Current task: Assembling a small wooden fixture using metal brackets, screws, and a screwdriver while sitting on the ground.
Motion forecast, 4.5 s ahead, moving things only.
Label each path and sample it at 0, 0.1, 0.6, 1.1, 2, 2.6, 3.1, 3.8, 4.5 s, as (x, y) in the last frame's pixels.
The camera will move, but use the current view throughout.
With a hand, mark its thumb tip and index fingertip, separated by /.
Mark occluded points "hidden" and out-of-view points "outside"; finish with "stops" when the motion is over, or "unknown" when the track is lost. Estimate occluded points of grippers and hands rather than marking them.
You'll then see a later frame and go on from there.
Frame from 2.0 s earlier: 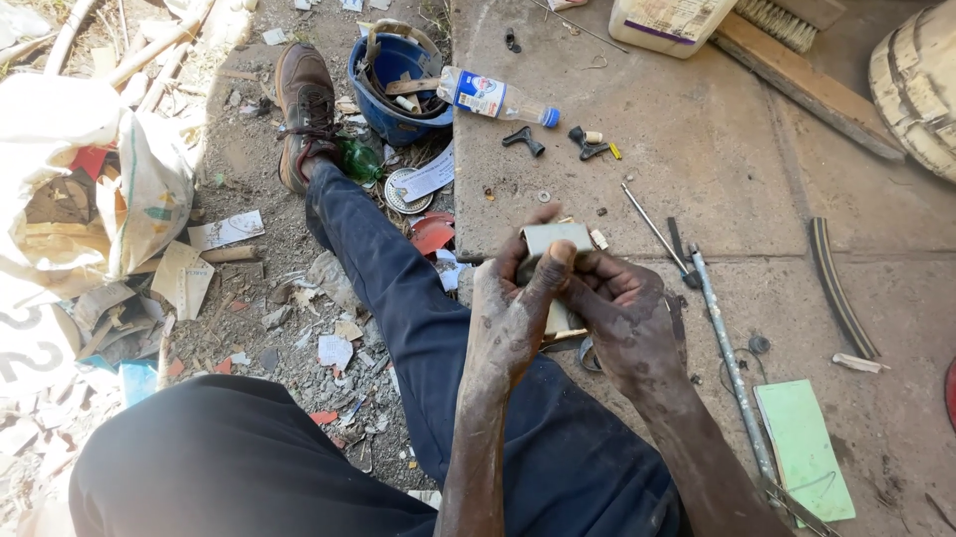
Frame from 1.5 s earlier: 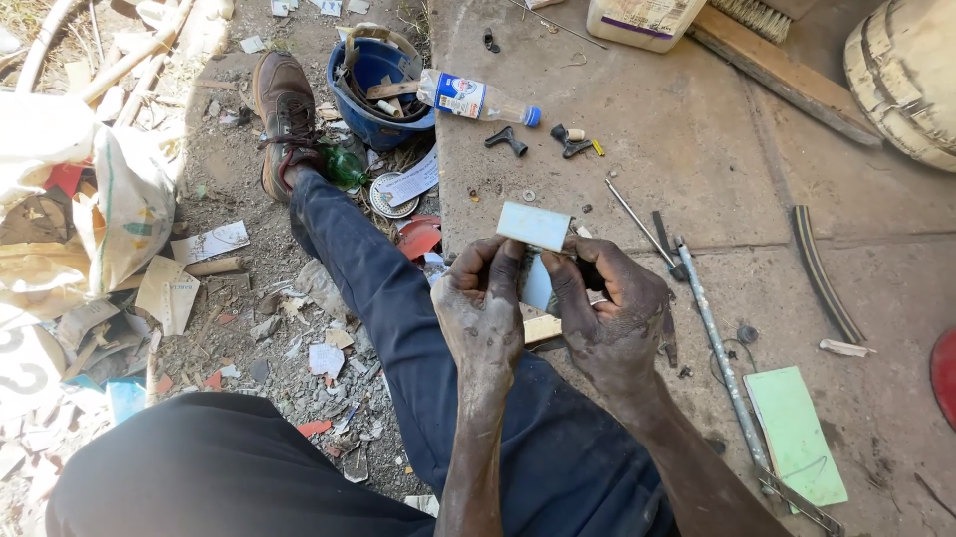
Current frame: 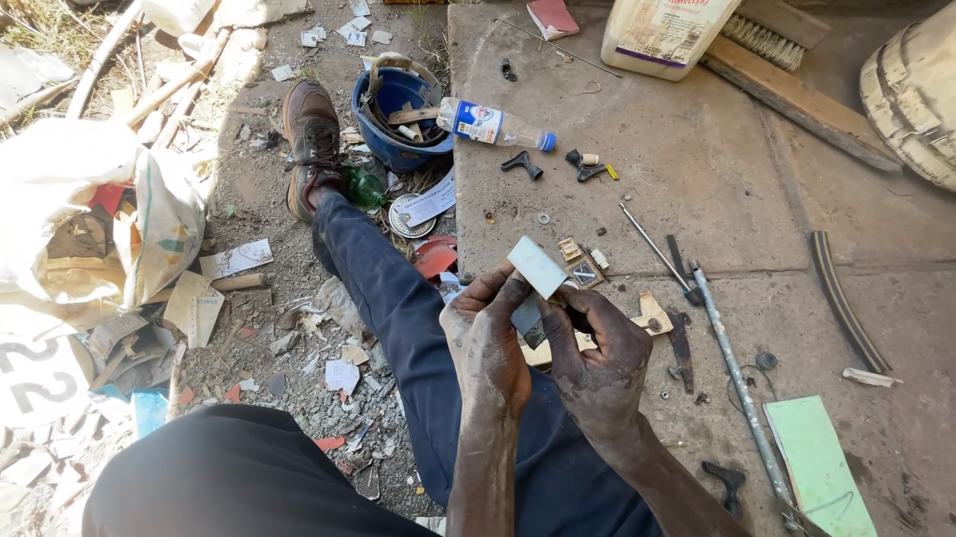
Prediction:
pale folded metal bracket: (535, 280) (532, 281) (526, 277) (570, 274) (564, 269) (565, 281) (599, 276) (569, 281) (540, 277)
left hand: (520, 276)/(520, 264) (519, 274)/(525, 263) (494, 275)/(513, 272) (500, 254)/(524, 276) (558, 279)/(546, 273) (556, 288)/(554, 284) (521, 279)/(529, 284) (538, 288)/(543, 306) (530, 291)/(535, 286)
right hand: (541, 298)/(561, 276) (539, 304)/(558, 279) (533, 302)/(545, 284) (574, 268)/(568, 283) (582, 272)/(581, 274) (589, 277)/(583, 276) (614, 265)/(599, 292) (594, 292)/(580, 289) (540, 309)/(553, 298)

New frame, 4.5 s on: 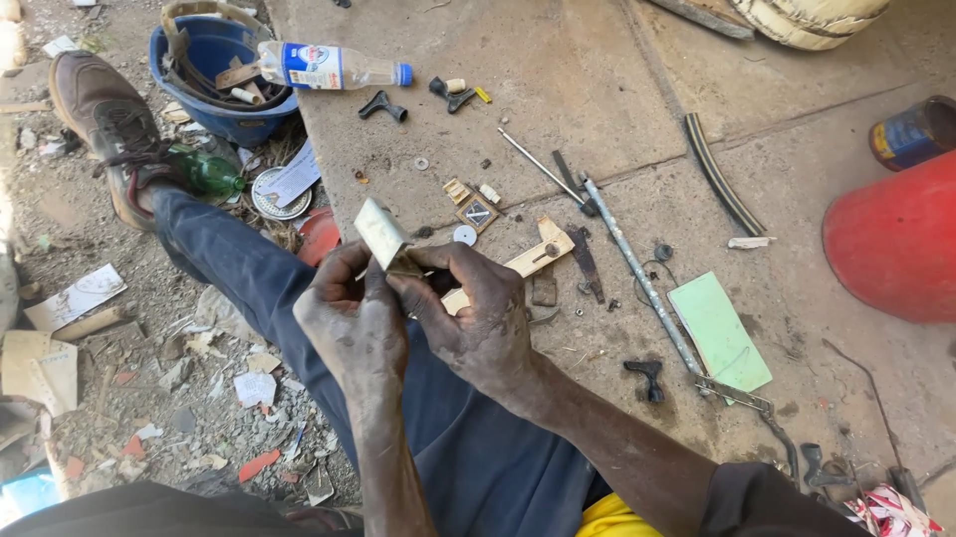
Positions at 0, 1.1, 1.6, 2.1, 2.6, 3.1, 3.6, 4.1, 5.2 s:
pale folded metal bracket: (385, 242) (422, 220) (433, 194) (456, 190) (511, 165) (452, 196) (445, 195) (422, 232) (467, 177)
left hand: (384, 259)/(387, 251) (401, 249)/(420, 252) (415, 238)/(428, 275) (423, 247)/(440, 262) (403, 232)/(410, 240) (388, 233)/(416, 247) (434, 238)/(450, 259) (397, 238)/(415, 252) (456, 254)/(438, 253)
right hand: (389, 280)/(405, 262) (449, 216)/(443, 220) (456, 184)/(451, 192) (465, 195)/(469, 188) (510, 176)/(518, 164) (446, 206)/(458, 181) (448, 215)/(466, 199) (420, 236)/(431, 198) (463, 187)/(475, 191)

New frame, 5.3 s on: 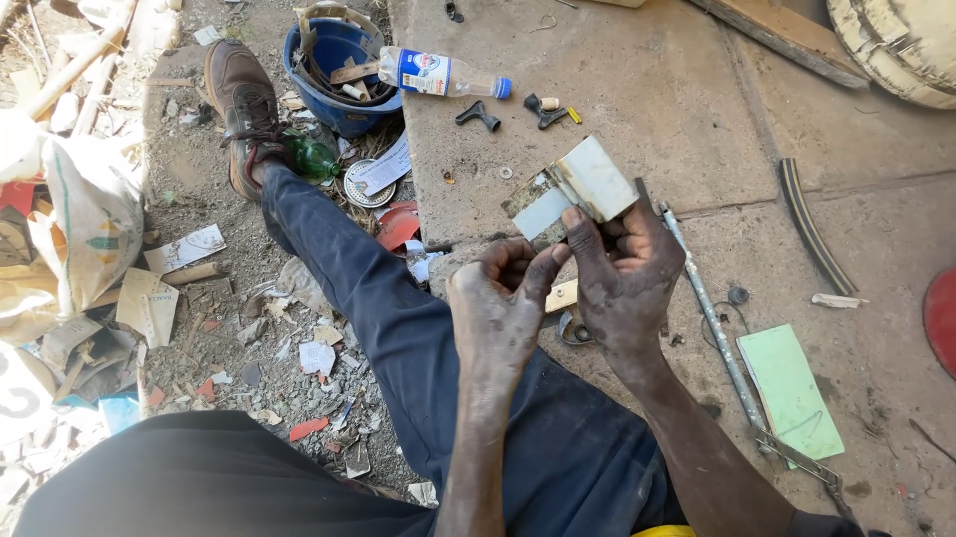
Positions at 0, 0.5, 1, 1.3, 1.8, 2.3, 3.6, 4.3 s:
pale folded metal bracket: (572, 191) (508, 252) (517, 247) (542, 219) (541, 213) (530, 219) (384, 220) (434, 179)
left hand: (560, 253)/(543, 260) (505, 269)/(517, 286) (516, 276)/(516, 281) (517, 264)/(515, 269) (526, 269)/(519, 254) (525, 274)/(509, 269) (209, 325)/(203, 322) (196, 236)/(197, 230)
right hand: (571, 205)/(581, 204) (522, 265)/(530, 237) (523, 268)/(537, 245) (545, 235)/(575, 229) (549, 230)/(574, 228) (544, 239)/(563, 233) (385, 236)/(401, 213) (434, 193)/(443, 169)

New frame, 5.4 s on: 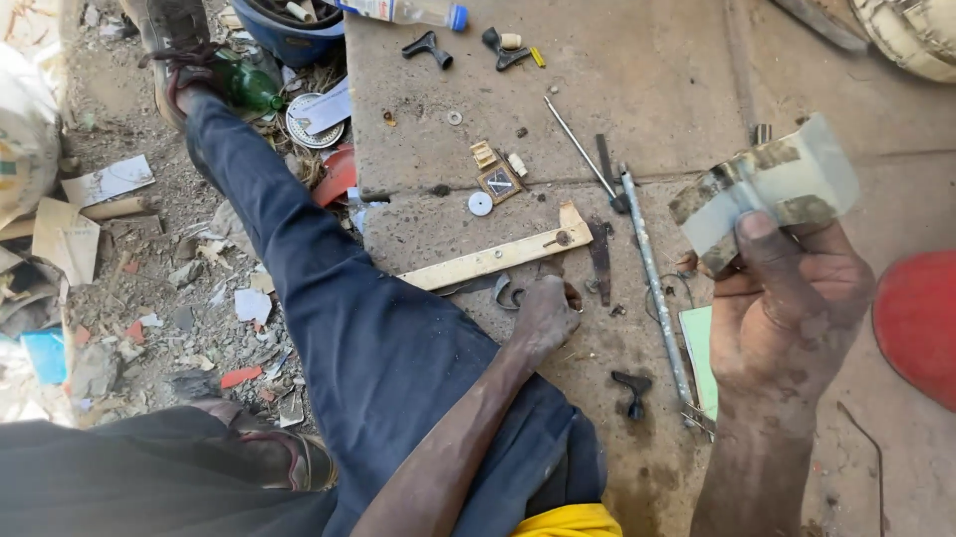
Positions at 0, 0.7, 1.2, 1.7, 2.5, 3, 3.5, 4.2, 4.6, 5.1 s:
pale folded metal bracket: (763, 195) (591, 196) (541, 166) (573, 174) (564, 200) (599, 206) (559, 223) (547, 221) (535, 236) (557, 234)
left hand: (571, 315)/(579, 311) (534, 246)/(553, 240) (500, 225)/(523, 227) (523, 235)/(537, 248) (496, 239)/(486, 211) (500, 226)/(509, 234) (485, 243)/(496, 236) (461, 239)/(472, 242) (498, 258)/(506, 241) (528, 271)/(538, 265)
right hand: (758, 232)/(768, 190) (586, 221)/(614, 196) (563, 175)/(555, 177) (585, 184)/(592, 217) (567, 232)/(586, 207) (598, 235)/(621, 202) (566, 244)/(575, 212) (548, 248)/(556, 223) (532, 252)/(537, 229) (554, 245)/(562, 231)

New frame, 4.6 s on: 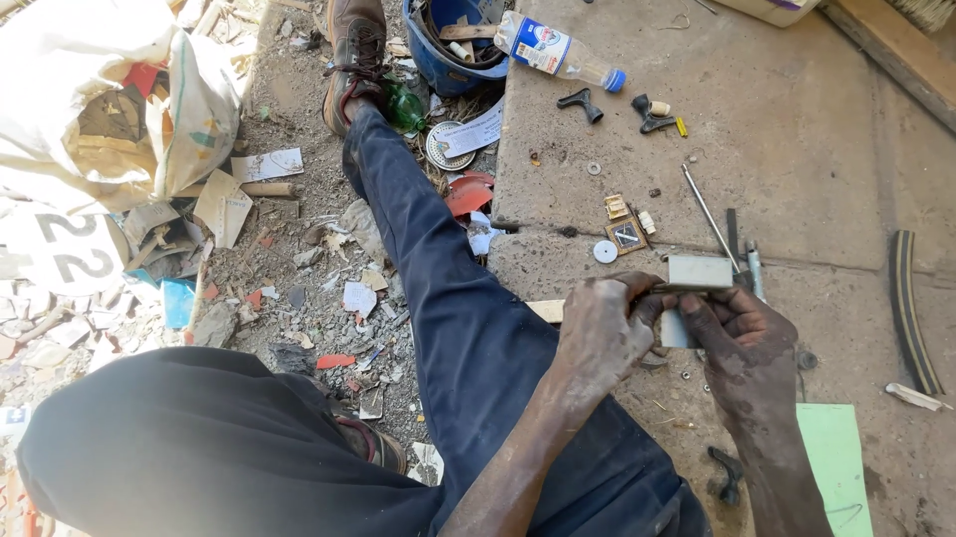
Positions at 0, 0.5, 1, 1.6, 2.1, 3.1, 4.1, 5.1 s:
pale folded metal bracket: (695, 291) (708, 294) (719, 290) (708, 283) (724, 277) hidden hidden (746, 268)
short white plastic cylinder: (459, 51) (459, 51) (459, 51) (459, 51) (459, 51) (459, 51) hidden (483, 219)
blue hard hat: (457, 40) (457, 40) (457, 40) (457, 40) (457, 40) (457, 40) (466, 78) (434, 10)
left hand: (657, 305)/(665, 291) (677, 322)/(682, 318) (688, 316)/(674, 327) (676, 309)/(661, 319) (678, 297)/(663, 332) (522, 194)/(524, 185) (448, 181)/(452, 174) (451, 171)/(461, 164)
right hand: (687, 306)/(688, 285) (707, 303)/(710, 291) (724, 297)/(718, 273) (708, 296)/(691, 296) (730, 287)/(712, 291) (476, 117)/(483, 101) (447, 100)/(467, 94) (474, 174)/(479, 188)

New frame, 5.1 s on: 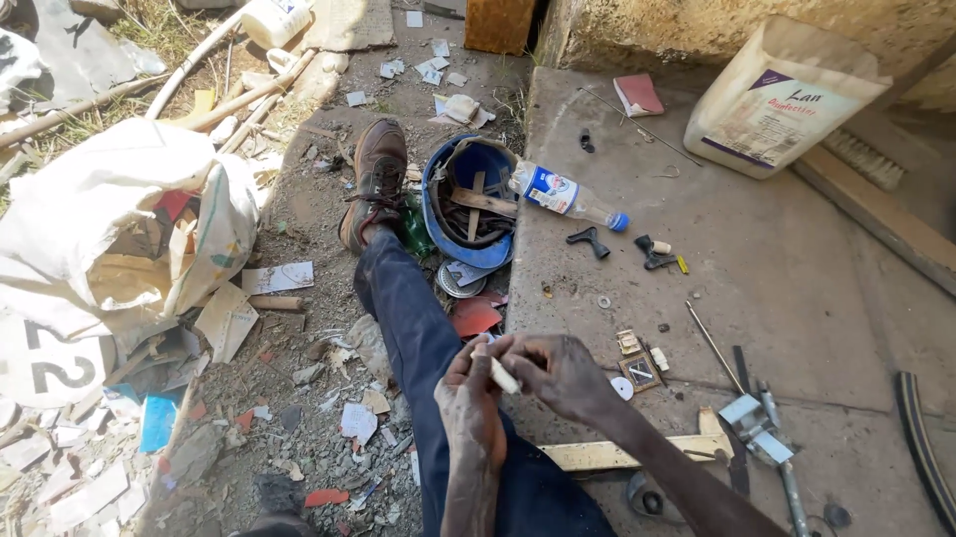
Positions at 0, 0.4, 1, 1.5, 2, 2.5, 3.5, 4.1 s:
short white plastic cylinder: (500, 373) (510, 363) (479, 288) (481, 285) (470, 291) (503, 357) (509, 375) hidden
wooden handle with a hole: (484, 201) (484, 201) (484, 201) (484, 201) (484, 201) (484, 201) (488, 210) (659, 387)
blue hard hat: (472, 201) (474, 205) (480, 216) (489, 219) (482, 219) (485, 211) stops
left hand: (482, 348)/(489, 335) (498, 342)/(500, 335) (445, 259)/(457, 256) (442, 251)/(456, 252) (442, 263)/(448, 264) (479, 317)/(497, 315) (492, 335)/(496, 325) (654, 438)/(649, 443)
right hand: (504, 349)/(506, 360) (461, 244)/(463, 243) (449, 262)/(458, 264) (440, 267)/(447, 266) (442, 270)/(448, 265) (500, 336)/(508, 317) (474, 197)/(481, 200) (669, 332)/(637, 334)

